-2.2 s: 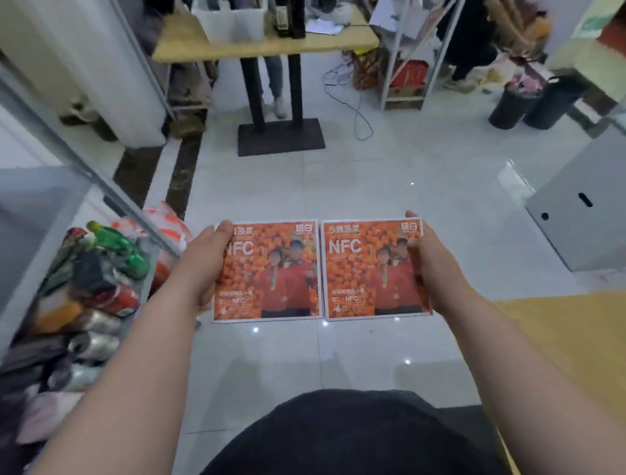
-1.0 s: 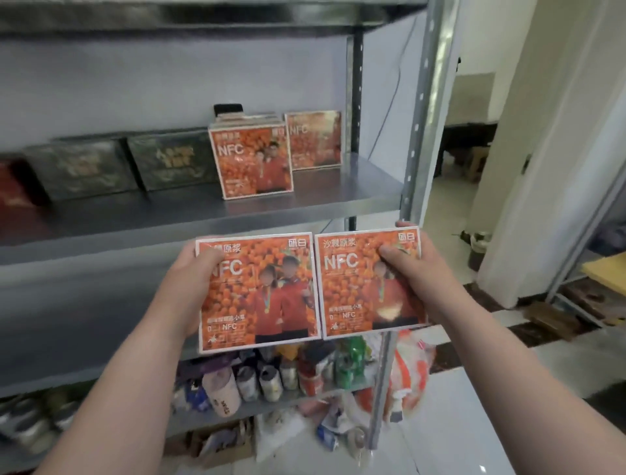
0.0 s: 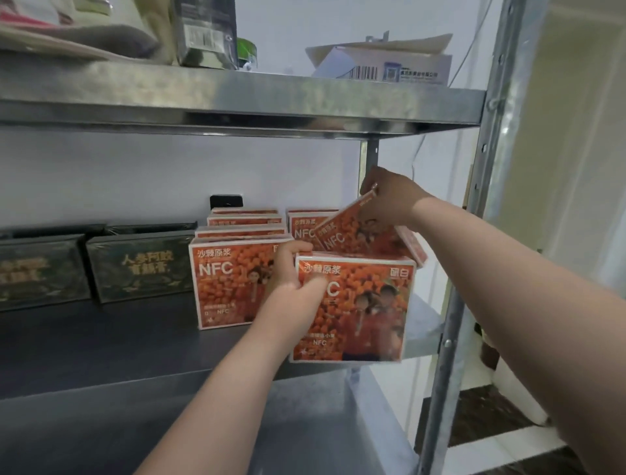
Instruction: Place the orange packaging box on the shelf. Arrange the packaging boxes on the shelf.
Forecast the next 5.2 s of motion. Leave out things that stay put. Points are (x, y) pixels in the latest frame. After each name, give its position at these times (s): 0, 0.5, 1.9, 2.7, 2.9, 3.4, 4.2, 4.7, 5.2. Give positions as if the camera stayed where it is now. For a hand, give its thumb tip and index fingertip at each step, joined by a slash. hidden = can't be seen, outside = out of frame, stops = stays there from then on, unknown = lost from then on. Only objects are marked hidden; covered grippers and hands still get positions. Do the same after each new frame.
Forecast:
orange NFC juice box: (352, 309) (363, 281) (346, 271) (340, 271) (340, 271) hidden hidden hidden hidden
orange NFC juice box: (367, 235) (345, 228) (318, 228) (318, 228) (318, 228) hidden hidden hidden hidden
left hand: (319, 271)/(316, 244) (333, 266)/(332, 231) (275, 265)/(254, 231) (221, 352)/(228, 344) (146, 356)/(162, 334) outside outside outside outside
right hand: (363, 211)/(365, 194) (360, 219)/(354, 206) (312, 257)/(324, 232) (263, 354)/(269, 351) (186, 372)/(193, 364) outside outside outside outside

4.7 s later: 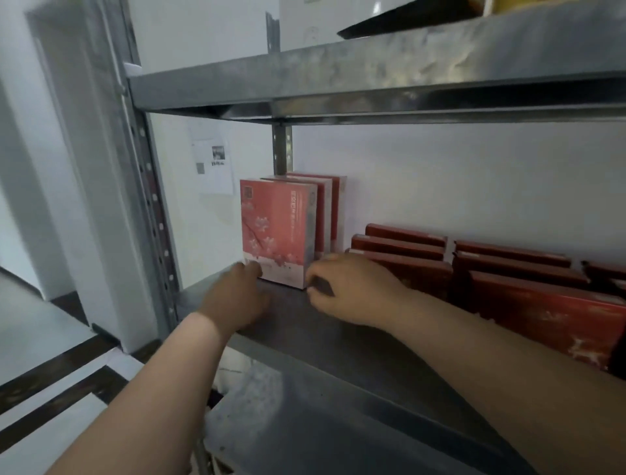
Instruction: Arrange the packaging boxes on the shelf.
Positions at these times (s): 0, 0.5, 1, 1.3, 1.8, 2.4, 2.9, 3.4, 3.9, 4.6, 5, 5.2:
pink cherry blossom box: (320, 215) (320, 215) (310, 186) (313, 188) (302, 184) (311, 192) stops
left hand: (268, 289)/(259, 277) (273, 192)/(274, 174) (281, 188)/(281, 180) (271, 191)/(276, 180) (267, 203)/(245, 170) (256, 257)/(252, 232) (259, 260)/(253, 231) (259, 260)/(251, 228) (320, 282)/(333, 273) (398, 226)/(413, 228) (394, 233)/(409, 228) (392, 230)/(404, 228)
right hand: (307, 290)/(308, 286) (341, 175)/(333, 168) (318, 188)/(319, 180) (317, 185)/(320, 180) (302, 175)/(299, 178) (287, 232)/(306, 181) (287, 233)/(314, 181) (290, 233)/(315, 188) (359, 243)/(365, 230) (518, 246)/(502, 241) (511, 256)/(501, 250) (505, 254)/(496, 248)

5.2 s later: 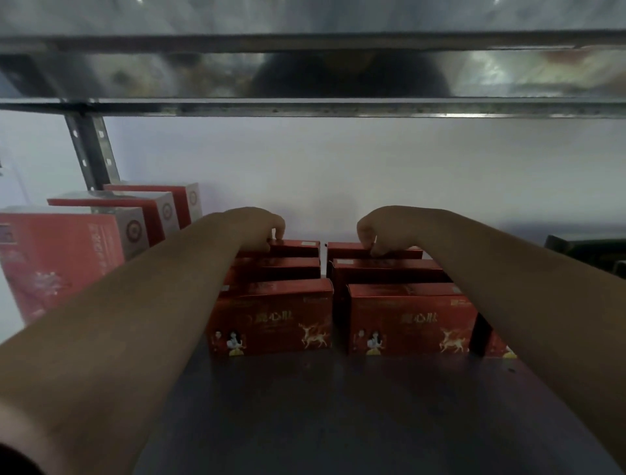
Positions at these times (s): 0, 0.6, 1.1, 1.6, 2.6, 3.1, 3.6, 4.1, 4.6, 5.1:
red box with gold deer: (271, 318) (271, 318) (271, 318) (271, 318) (271, 318) (271, 318) (271, 318) (271, 318) (271, 318) (249, 313)
red box with gold deer: (411, 319) (411, 319) (411, 319) (411, 319) (411, 319) (411, 319) (411, 319) (411, 319) (411, 319) (384, 315)
red box with gold deer: (276, 269) (276, 269) (276, 269) (276, 269) (268, 266) (267, 265) (267, 265) (267, 266) (259, 260) (259, 260)
red box with gold deer: (388, 271) (388, 271) (388, 271) (388, 271) (374, 267) (376, 266) (377, 266) (377, 266) (375, 268) (373, 261)
red box with gold deer: (278, 249) (267, 248) (266, 248) (268, 247) (264, 243) stops
red box with gold deer: (375, 251) (366, 250) (368, 249) (367, 248) (354, 244) stops
left hand: (264, 244)/(277, 239) (255, 244)/(268, 237) (254, 245)/(266, 237) (260, 246)/(268, 237) (261, 265)/(272, 248) (263, 261)/(274, 244) (264, 261)/(276, 243) (266, 261)/(278, 244) (282, 243)/(292, 219) (278, 307)/(295, 265)
right hand: (377, 253)/(368, 248) (367, 246)/(359, 241) (368, 245)/(362, 241) (366, 248)/(362, 242) (362, 268)/(353, 252) (366, 267)/(354, 252) (366, 267)/(355, 253) (367, 267)/(355, 253) (357, 261)/(350, 249) (356, 309)/(344, 274)

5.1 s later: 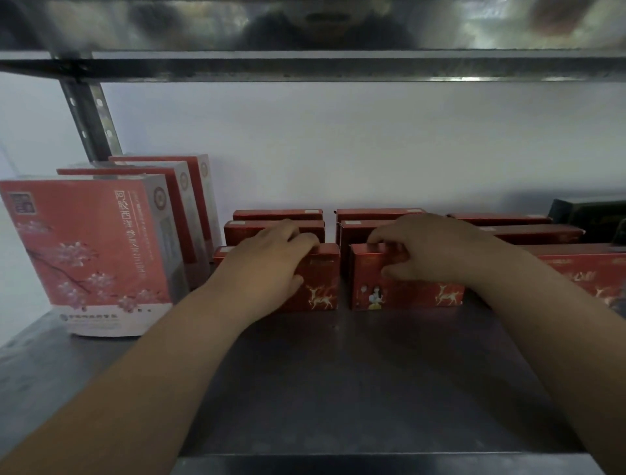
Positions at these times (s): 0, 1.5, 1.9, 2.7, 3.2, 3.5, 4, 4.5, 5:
red box with gold deer: (533, 234) (533, 234) (533, 234) (533, 234) (533, 234) (533, 234) (533, 234) (533, 234) (517, 238)
red box with gold deer: (501, 219) (501, 219) (501, 219) (501, 219) (503, 220) (495, 218) (497, 217) (529, 215) (529, 215)
left hand: (304, 273)/(319, 232) (290, 276)/(300, 236) (292, 276)/(302, 235) (502, 350)/(497, 327) (521, 361)/(519, 330) (515, 369)/(523, 326) (517, 372)/(523, 324) stops
right hand: (380, 272)/(365, 240) (379, 271)/(373, 238) (377, 270)/(372, 237) (493, 205)/(477, 197) (493, 224)/(480, 216) (481, 218)/(467, 212) (479, 217)/(464, 211) (482, 211)/(475, 206) (498, 237)/(480, 221)

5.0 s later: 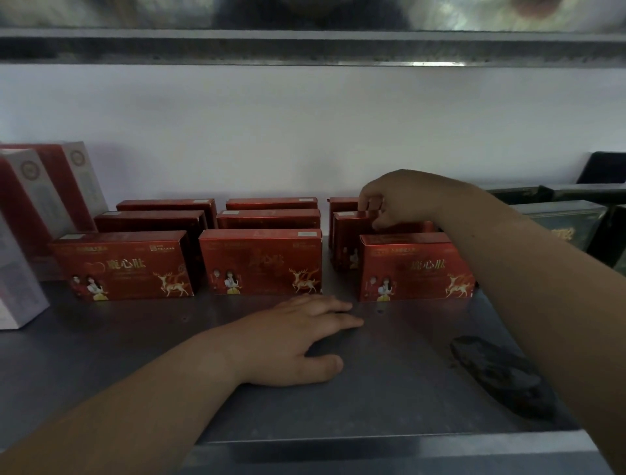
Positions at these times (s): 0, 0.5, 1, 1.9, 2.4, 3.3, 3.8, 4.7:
red box with gold deer: (417, 267) (417, 267) (417, 267) (394, 257) (393, 258) (387, 257) (388, 275) (388, 275)
red box with gold deer: (381, 227) (378, 227) (378, 226) (374, 215) stops
left hand: (343, 360)/(365, 314) (341, 361)/(365, 313) (342, 360)/(365, 315) (343, 361)/(365, 315) (343, 361)/(365, 316) (341, 362)/(366, 319) (341, 361)/(364, 320) (533, 189)/(532, 180)
right hand: (374, 226)/(361, 210) (370, 222)/(358, 208) (366, 216)/(366, 214) (367, 253)/(362, 224) (369, 244)/(361, 224) (369, 256)/(359, 228) (387, 239)/(379, 217) (598, 180)/(574, 171)

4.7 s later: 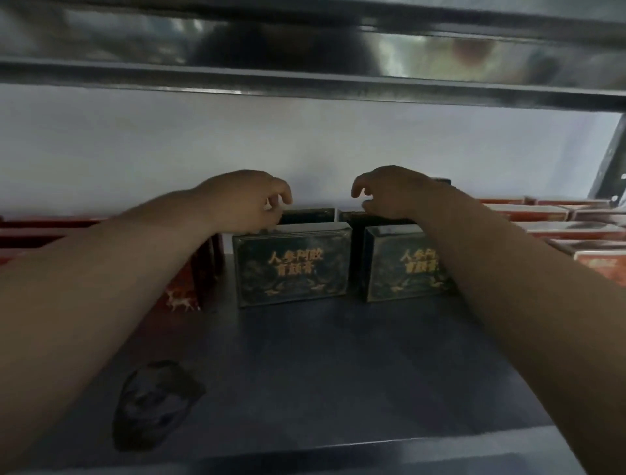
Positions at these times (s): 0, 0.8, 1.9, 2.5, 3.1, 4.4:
dark green box with gold lettering: (413, 262) (413, 262) (413, 262) (413, 262) (414, 263) (400, 258)
dark green box with gold lettering: (298, 215) (282, 218) (284, 216) (291, 216) stops
left hand: (280, 210)/(291, 202) (259, 217)/(270, 204) (258, 214)/(272, 205) (284, 197)/(278, 187) (297, 276)/(300, 228) (297, 277)/(289, 225)
right hand: (365, 203)/(353, 193) (382, 214)/(362, 208) (384, 212)/(362, 208) (371, 197)/(367, 189) (370, 265)/(377, 213) (363, 269)/(373, 221)

